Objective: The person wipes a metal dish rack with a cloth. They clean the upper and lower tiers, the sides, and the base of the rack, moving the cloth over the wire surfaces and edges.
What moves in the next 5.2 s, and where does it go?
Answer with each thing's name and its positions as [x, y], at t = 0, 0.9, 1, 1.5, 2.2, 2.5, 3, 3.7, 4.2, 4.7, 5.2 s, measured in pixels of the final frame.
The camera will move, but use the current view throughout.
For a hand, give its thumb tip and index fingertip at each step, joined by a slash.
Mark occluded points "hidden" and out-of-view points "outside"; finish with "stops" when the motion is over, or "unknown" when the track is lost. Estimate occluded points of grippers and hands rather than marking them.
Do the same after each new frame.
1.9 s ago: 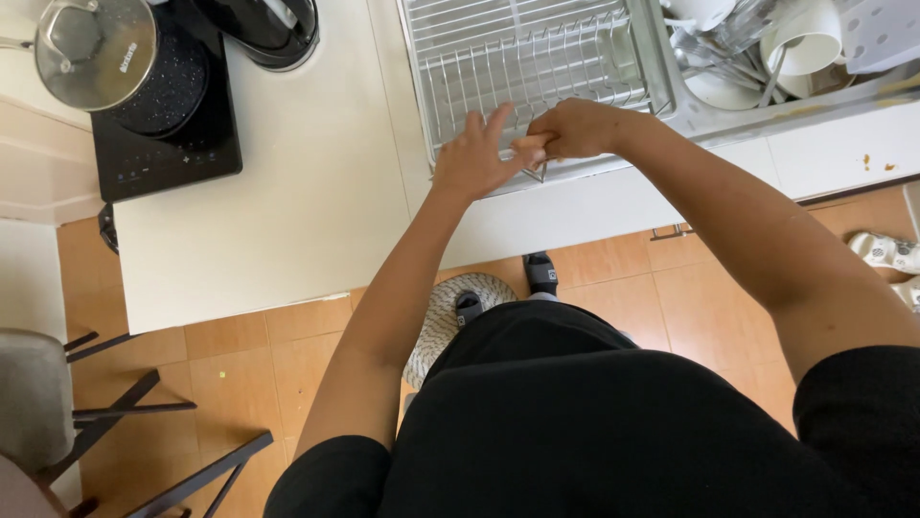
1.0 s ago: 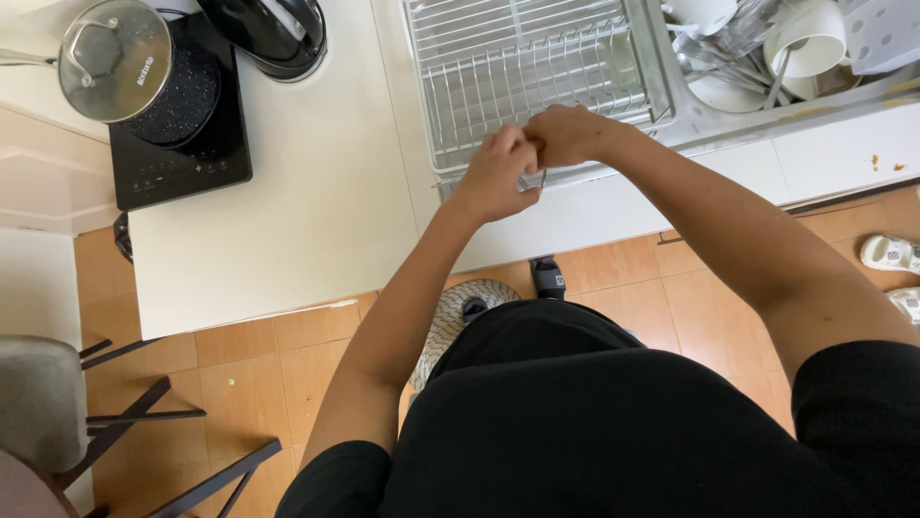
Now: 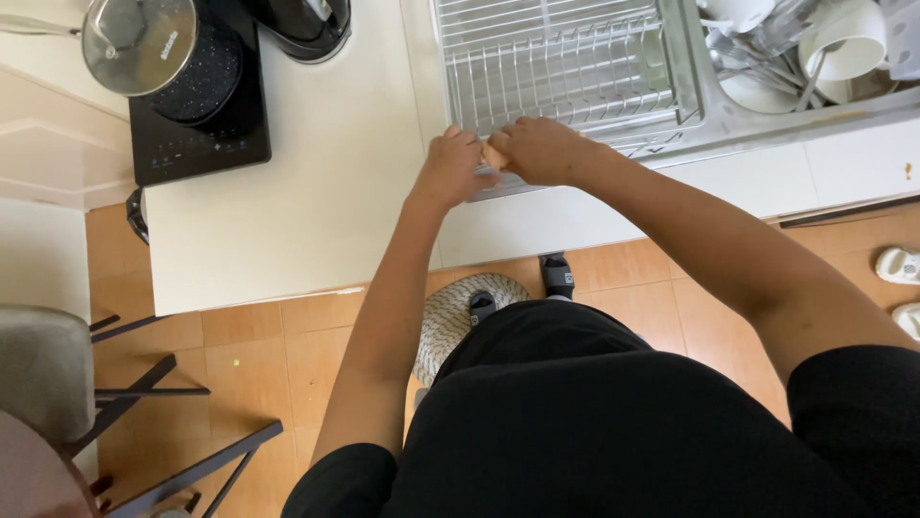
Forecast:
orange cloth: [494, 154] [540, 107] [552, 123] [556, 145] [561, 152] [598, 97] [607, 156] [628, 99] [608, 150] [620, 125] [607, 152]
left hand: [494, 189]/[480, 162] [511, 195]/[492, 145] [532, 201]/[510, 124] [557, 189]/[535, 147] [543, 168]/[539, 166] [544, 172]/[543, 163] [580, 170]/[568, 166] [570, 172]/[557, 166] [614, 187]/[593, 157] [614, 172]/[607, 154] [619, 184]/[594, 151]
right hand: [501, 179]/[496, 150] [531, 112]/[548, 116] [544, 130]/[554, 130] [557, 173]/[554, 158] [553, 174]/[571, 162] [584, 106]/[578, 108] [609, 177]/[605, 167] [615, 81]/[605, 100] [618, 171]/[616, 153] [626, 136]/[619, 131] [609, 172]/[619, 161]

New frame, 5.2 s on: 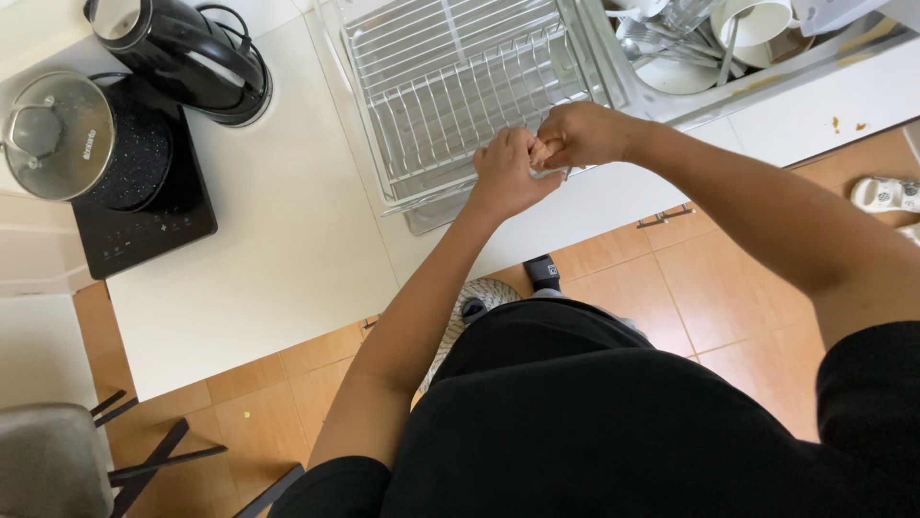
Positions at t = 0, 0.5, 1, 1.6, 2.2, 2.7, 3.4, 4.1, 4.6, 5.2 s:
orange cloth: [543, 150] [564, 91] [569, 136] [632, 129] [586, 175] [552, 208] [577, 151] [642, 137] [633, 121] [594, 102]
metal wire dish rack: [469, 78] [468, 76] [464, 74] [457, 75] [456, 80] [448, 81] [460, 86] [480, 76] [485, 72] [483, 65]
left hand: [562, 178]/[532, 150] [554, 160]/[542, 151] [543, 151]/[539, 152] [590, 147]/[601, 99] [609, 119]/[602, 98] [619, 120]/[601, 83] [561, 204]/[543, 152] [574, 212]/[554, 156] [577, 212]/[563, 159] [641, 174]/[634, 171]
right hand: [549, 168]/[557, 156] [566, 93]/[570, 96] [595, 143]/[569, 123] [625, 131]/[620, 123] [543, 185]/[554, 165] [558, 179]/[563, 165] [574, 167]/[583, 141] [630, 157]/[634, 125] [633, 140]/[627, 120] [612, 134]/[605, 107]

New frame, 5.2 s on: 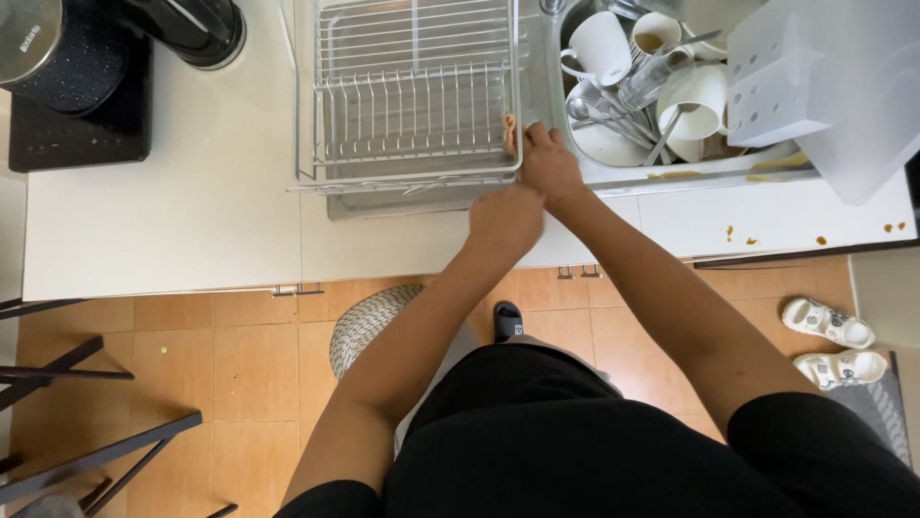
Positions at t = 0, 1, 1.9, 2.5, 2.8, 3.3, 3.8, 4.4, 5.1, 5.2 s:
orange cloth: [510, 135] hidden [506, 30] outside outside [513, 73] [531, 187] [525, 208] [500, 200] [505, 204]
metal wire dish rack: [413, 76] [416, 74] [409, 52] [399, 42] [397, 40] [409, 75] [419, 111] [414, 100] [394, 89] [403, 91]
left hand: [527, 207]/[525, 204] [594, 135]/[545, 87] [598, 99]/[547, 40] [578, 60]/[543, 3] [576, 61]/[540, 2] [567, 55]/[549, 5] [568, 65]/[546, 17] [566, 66]/[547, 13] [489, 141]/[468, 117] [494, 140]/[473, 117]
right hand: [522, 168]/[519, 142] [561, 98]/[527, 86] [515, 66]/[497, 25] [508, 17]/outside outside [511, 101]/[498, 55] [542, 200]/[528, 174] [527, 202]/[518, 166] [502, 201]/[503, 161] [506, 207]/[509, 167]

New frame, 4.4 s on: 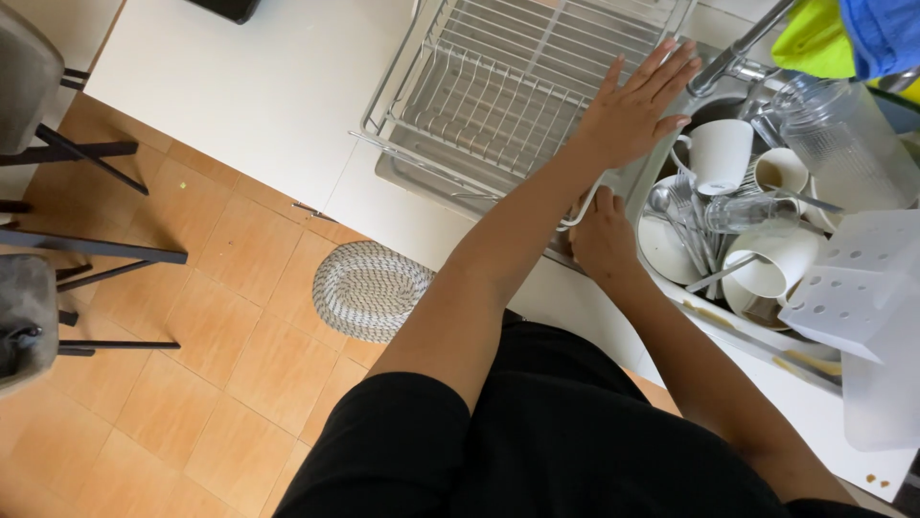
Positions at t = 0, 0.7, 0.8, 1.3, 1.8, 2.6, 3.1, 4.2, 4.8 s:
orange cloth: [569, 230] [551, 211] [553, 217] [538, 189] [523, 160] [521, 163] [553, 172] [490, 166] hidden
metal wire dish rack: [520, 72] [511, 47] [518, 53] [517, 57] [528, 55] [525, 50] [523, 47] [517, 35] [505, 35]
left hand: [686, 120]/[699, 59] [576, 155]/[567, 120] [581, 157]/[572, 122] [620, 165]/[611, 121] [522, 148]/[537, 131] [522, 142]/[522, 141] [522, 139]/[531, 132] [530, 143]/[548, 122] [542, 148]/[523, 140]
right hand: [575, 226]/[584, 189] [552, 212]/[573, 176] [552, 220]/[576, 184] [543, 239]/[558, 214] [502, 179]/[547, 166] [522, 175]/[553, 152] [537, 206]/[561, 173] [483, 170]/[509, 161] [476, 172]/[489, 157]

